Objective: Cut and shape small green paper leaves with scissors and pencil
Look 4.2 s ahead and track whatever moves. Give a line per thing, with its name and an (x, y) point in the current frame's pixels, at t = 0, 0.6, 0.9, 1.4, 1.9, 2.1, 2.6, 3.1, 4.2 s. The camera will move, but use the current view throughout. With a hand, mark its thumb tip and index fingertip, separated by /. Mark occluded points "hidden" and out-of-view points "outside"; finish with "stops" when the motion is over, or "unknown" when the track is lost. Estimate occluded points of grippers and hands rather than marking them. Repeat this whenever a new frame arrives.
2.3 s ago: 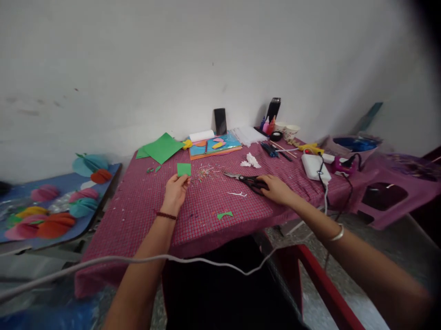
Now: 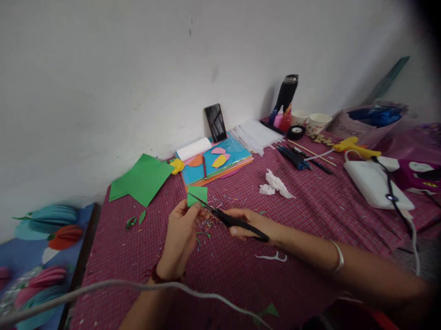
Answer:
black-handled scissors: (227, 218) (228, 218) (227, 220) (227, 219) (228, 220) (228, 220) (228, 221) (229, 222) (239, 199)
small folded green paper square: (198, 196) (200, 192) (200, 193) (200, 193) (202, 194) (203, 194) (204, 195) (204, 198) (209, 198)
left hand: (204, 203)/(200, 204) (201, 203)/(199, 206) (201, 202)/(197, 207) (199, 202)/(196, 207) (198, 202)/(196, 207) (198, 202)/(197, 206) (198, 202)/(196, 208) (199, 206)/(194, 211) (194, 205)/(195, 207)
right hand: (229, 234)/(217, 223) (228, 237)/(214, 216) (227, 236)/(214, 217) (227, 236)/(216, 222) (228, 236)/(217, 222) (228, 235)/(218, 223) (228, 235)/(220, 226) (227, 235)/(218, 221) (244, 206)/(236, 199)

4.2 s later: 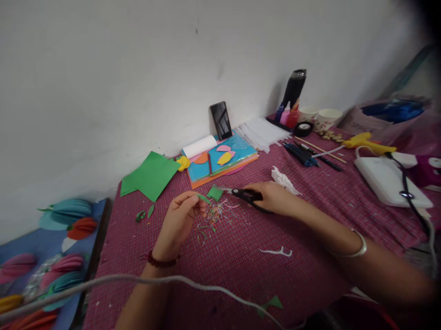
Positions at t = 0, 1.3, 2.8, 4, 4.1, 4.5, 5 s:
small green paper leaf: (204, 198) (217, 246) (223, 252) (234, 246) (233, 242) (230, 244) (231, 247)
left hand: (200, 199)/(201, 200) (210, 254)/(219, 242) (222, 252)/(219, 257) (229, 264)/(242, 261) (230, 258)/(240, 254) (234, 260)/(238, 255) (233, 276)/(236, 258)
right hand: (249, 202)/(240, 195) (219, 253)/(222, 253) (226, 249)/(231, 260) (233, 216)/(238, 222) (237, 208)/(242, 213) (245, 210)/(249, 217) (278, 251)/(282, 256)

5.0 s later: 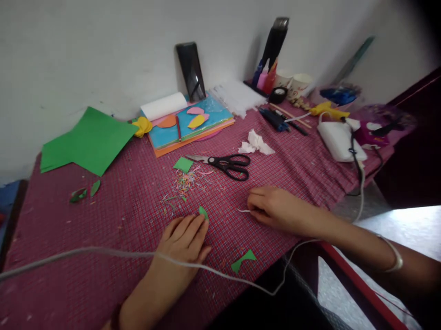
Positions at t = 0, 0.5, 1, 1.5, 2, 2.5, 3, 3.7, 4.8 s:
red and black pencil: (178, 128) (178, 128) (195, 142) (225, 167) (231, 200) (232, 200) (234, 200) (234, 200) (238, 202)
right hand: (251, 210)/(254, 214) (246, 175)/(245, 178) (178, 130)/(177, 132) (200, 162)/(199, 169) (212, 205)/(211, 207) (214, 201)/(211, 208) (215, 204)/(213, 212) (216, 206)/(215, 213) (218, 206)/(217, 214)

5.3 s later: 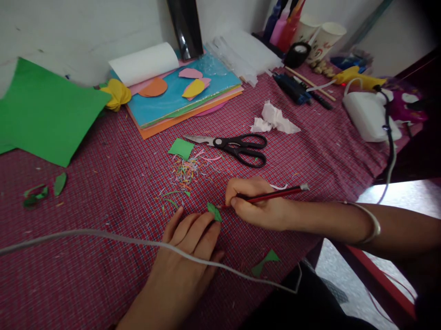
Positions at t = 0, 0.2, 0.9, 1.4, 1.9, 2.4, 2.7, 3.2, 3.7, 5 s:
small green paper leaf: (214, 212) (214, 212) (214, 212) (214, 212) (214, 212) (214, 212) (214, 212) (215, 217) (214, 223) (211, 220)
red and black pencil: (263, 197) (263, 196) (261, 194) (259, 198) (258, 195) (259, 196) (262, 190) (259, 170) (261, 187) (253, 199)
left hand: (218, 243)/(223, 227) (218, 243)/(223, 226) (218, 243)/(223, 226) (216, 244)/(221, 228) (216, 244)/(221, 228) (217, 244)/(222, 227) (217, 245)/(222, 228) (206, 223)/(216, 205) (203, 223)/(208, 224) (227, 265)/(229, 262)
right hand: (235, 199)/(233, 210) (234, 201)/(232, 210) (231, 199)/(229, 202) (232, 204)/(233, 210) (234, 204)/(236, 210) (234, 207)/(238, 213) (235, 201)/(239, 208) (233, 178)/(235, 183) (240, 202)/(241, 209) (226, 210)/(226, 216)

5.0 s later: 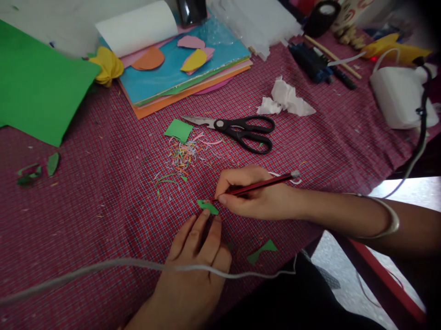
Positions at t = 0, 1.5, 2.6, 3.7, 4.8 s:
red and black pencil: (254, 187) (262, 183) (256, 187) stops
left hand: (222, 252)/(224, 248) (219, 251)/(223, 248) (223, 250)/(223, 248) (221, 260)/(222, 251) (218, 260)/(223, 254)
right hand: (223, 198)/(223, 204) (231, 197)/(237, 203) (222, 195)/(224, 200) (227, 198)/(235, 206) (222, 195)/(216, 197)

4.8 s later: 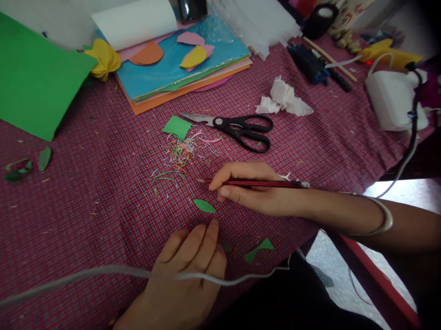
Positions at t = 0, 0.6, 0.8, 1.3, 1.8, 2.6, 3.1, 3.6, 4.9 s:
small green paper leaf: (204, 206) (204, 208) (208, 216) (209, 218) (203, 226) stops
small green paper leaf: hidden (206, 226) (207, 227) (206, 228) (205, 208) (215, 201) (209, 200) stops
red and black pencil: (254, 183) (259, 182) (261, 186) (263, 171) (269, 159) (261, 176) (250, 172) (253, 174) (256, 174)
left hand: (215, 258)/(220, 252) (198, 225)/(205, 212) (201, 222)/(207, 206) (200, 217)/(207, 206) (194, 209)/(197, 218) (204, 216)/(214, 206) (220, 240)/(215, 213) (221, 241)/(217, 217) (221, 241)/(218, 216)
right hand: (221, 192)/(215, 194) (225, 188)/(225, 208) (226, 195)/(227, 213) (228, 172)/(225, 193) (239, 156)/(231, 179) (235, 182)/(233, 187) (230, 182)/(229, 189) (232, 186)/(234, 193) (234, 185)/(237, 193)

